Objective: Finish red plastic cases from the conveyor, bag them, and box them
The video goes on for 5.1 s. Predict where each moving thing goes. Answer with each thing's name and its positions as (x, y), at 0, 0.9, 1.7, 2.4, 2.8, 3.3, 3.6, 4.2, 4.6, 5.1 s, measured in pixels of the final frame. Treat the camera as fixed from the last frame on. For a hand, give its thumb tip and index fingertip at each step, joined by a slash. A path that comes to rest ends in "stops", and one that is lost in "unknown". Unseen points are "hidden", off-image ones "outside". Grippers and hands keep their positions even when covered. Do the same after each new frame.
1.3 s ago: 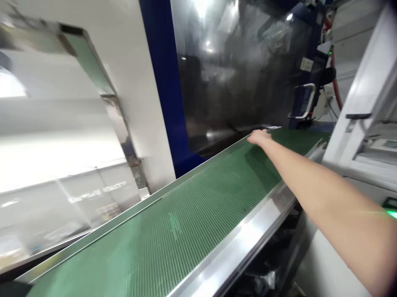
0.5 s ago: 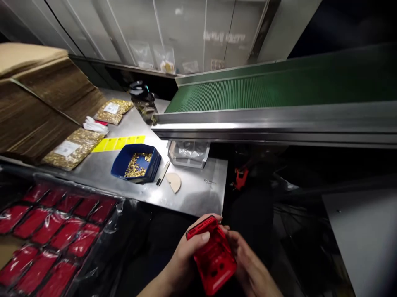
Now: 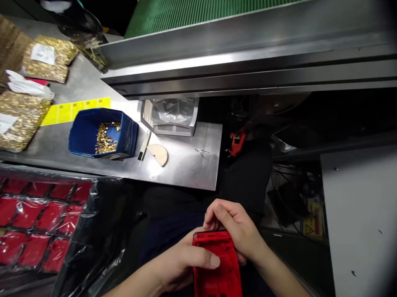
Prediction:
red plastic case with black trim: (216, 266) (221, 252) (222, 254) (222, 253) (219, 258) (218, 260) (219, 261) (224, 257) (227, 257) (211, 263)
left hand: (220, 270)/(240, 257) (225, 246)/(238, 229) (224, 243)/(233, 231) (215, 219)/(238, 227) (206, 204)/(243, 241) (209, 204)/(244, 244) (206, 205)/(243, 246) (205, 201)/(242, 227) (222, 275)/(232, 215) outside/(220, 220)
right hand: (212, 204)/(206, 225) (229, 195)/(228, 218) (237, 195)/(230, 216) (248, 198)/(243, 196) (231, 218)/(237, 232) (234, 225)/(240, 239) (234, 226)/(240, 240) (247, 191)/(240, 196) (231, 183)/(227, 184) (203, 157)/(203, 155)

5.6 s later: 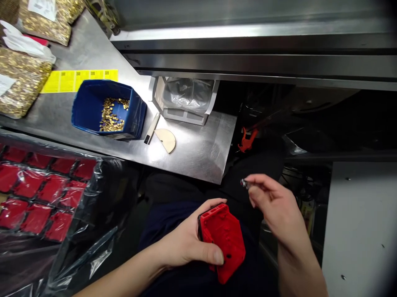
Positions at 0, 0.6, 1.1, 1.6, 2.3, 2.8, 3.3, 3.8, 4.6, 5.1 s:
red plastic case with black trim: (222, 241) (223, 232) (221, 234) (227, 241) (227, 248) (227, 251) (227, 248) (226, 245) (218, 222) (223, 238)
metal nail clipper: (246, 184) (224, 218) (223, 219) (223, 166) (222, 220) (218, 220) (243, 186) (214, 163) (218, 223) (245, 177)
left hand: (225, 265)/(226, 204) (235, 261)/(231, 201) (235, 256)/(231, 203) (222, 253)/(231, 205) (225, 252)/(241, 212) (226, 254)/(245, 220) (223, 252)/(237, 216) (218, 255)/(230, 206) (238, 260)/(227, 198) (215, 256)/(227, 201)
right hand: (246, 186)/(243, 182) (222, 227)/(224, 223) (222, 225)/(221, 227) (221, 171)/(225, 166) (230, 229)/(225, 226) (229, 228)/(223, 224) (243, 194)/(245, 186) (213, 166)/(215, 165) (219, 226)/(218, 232) (245, 179)/(244, 182)

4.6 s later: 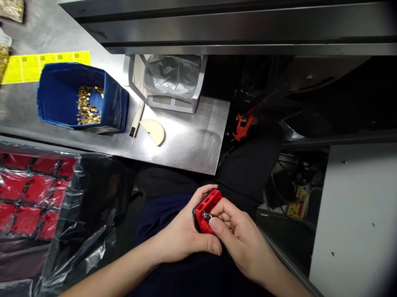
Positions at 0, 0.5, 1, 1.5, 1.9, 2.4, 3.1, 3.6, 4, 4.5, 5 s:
red plastic case with black trim: (208, 216) (213, 233) (208, 243) (210, 203) (213, 205) (213, 207) (211, 209) (210, 209) (208, 211) (216, 211) (211, 211)
metal nail clipper: (208, 217) (236, 167) (195, 140) stops
left hand: (228, 255)/(219, 190) (202, 254)/(219, 193) (182, 286)/(218, 201) (210, 213)/(212, 174) (200, 178)/(215, 174) (200, 177)/(214, 175) (194, 177)/(219, 183) (200, 182)/(212, 170) (201, 181)/(213, 173) (213, 203)/(222, 193) (203, 185)/(217, 180)
right hand: (209, 220)/(208, 226) (236, 169)/(236, 173) (191, 144)/(194, 139) (225, 237)/(219, 213) (231, 222)/(222, 224) (221, 215)/(216, 223) (216, 210)/(212, 221) (213, 214)/(207, 223) (210, 220)/(206, 227) (222, 210)/(214, 213) (214, 216)/(209, 220)

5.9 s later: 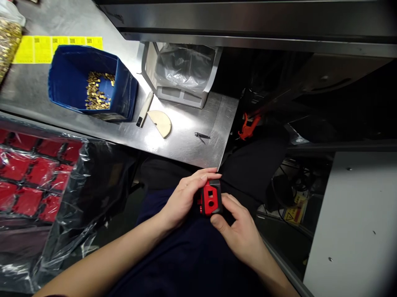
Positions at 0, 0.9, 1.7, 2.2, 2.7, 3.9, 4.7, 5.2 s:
red plastic case with black trim: (211, 198) (217, 196) (221, 185) (230, 183) (237, 181) (176, 164) (149, 210) (160, 206)
beige half-round sponge: (161, 123) (161, 123) (161, 123) (161, 123) (161, 123) (161, 123) (154, 119) (178, 202)
left hand: (207, 177)/(222, 177) (222, 191)/(223, 183) (212, 176)/(215, 166) (227, 208)/(219, 163) (207, 169)/(206, 167) (162, 163)/(174, 146) (131, 189)/(160, 178) (150, 179)/(172, 180)
right hand: (210, 216)/(207, 207) (216, 203)/(211, 193) (234, 175)/(230, 186) (242, 171)/(237, 180) (247, 170)/(238, 174) (169, 184)/(170, 180) (152, 127)/(163, 115) (177, 209)/(182, 208)

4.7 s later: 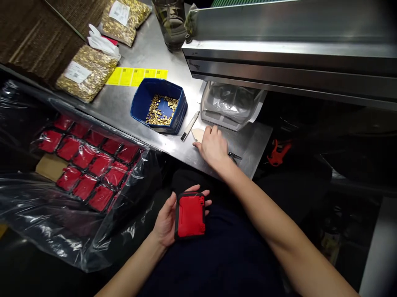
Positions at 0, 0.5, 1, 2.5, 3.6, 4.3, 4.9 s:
red plastic case with black trim: (190, 215) (197, 213) (200, 215) (198, 214) (198, 213) (200, 215) (196, 210)
beige half-round sponge: (198, 134) (216, 214) (207, 213) (205, 213) (210, 205) (209, 221) (218, 168)
left hand: (179, 193)/(199, 187) (191, 186)/(207, 191) (200, 189)/(211, 196) (200, 188)/(211, 197) (200, 187)/(210, 196) (200, 187)/(211, 196) (190, 184)/(206, 189)
right hand: (197, 141)/(207, 132) (218, 220)/(220, 220) (210, 220)/(218, 221) (204, 218)/(213, 218) (209, 215)/(210, 213) (206, 216)/(212, 216) (214, 164)/(217, 163)

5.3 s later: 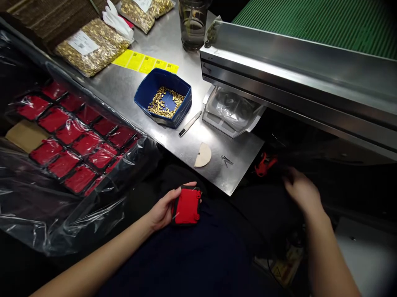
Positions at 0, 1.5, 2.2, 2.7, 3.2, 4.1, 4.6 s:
red plastic case with black trim: (187, 206) (192, 202) (191, 204) (205, 212) (190, 195) (207, 169) (212, 162)
orange air blow gun: (265, 165) (224, 207) (220, 207) (245, 205) (268, 179) (263, 163) (272, 160)
left hand: (182, 188)/(194, 184) (193, 193)/(198, 181) (193, 195)/(198, 182) (193, 226)/(218, 193) (188, 181)/(197, 174) (209, 158)/(206, 153) (211, 155)/(207, 147)
right hand: (285, 174)/(283, 166) (235, 210)/(238, 212) (230, 213)/(232, 211) (258, 210)/(260, 216) (270, 177)/(266, 168) (272, 161)/(269, 151) (289, 184)/(282, 180)

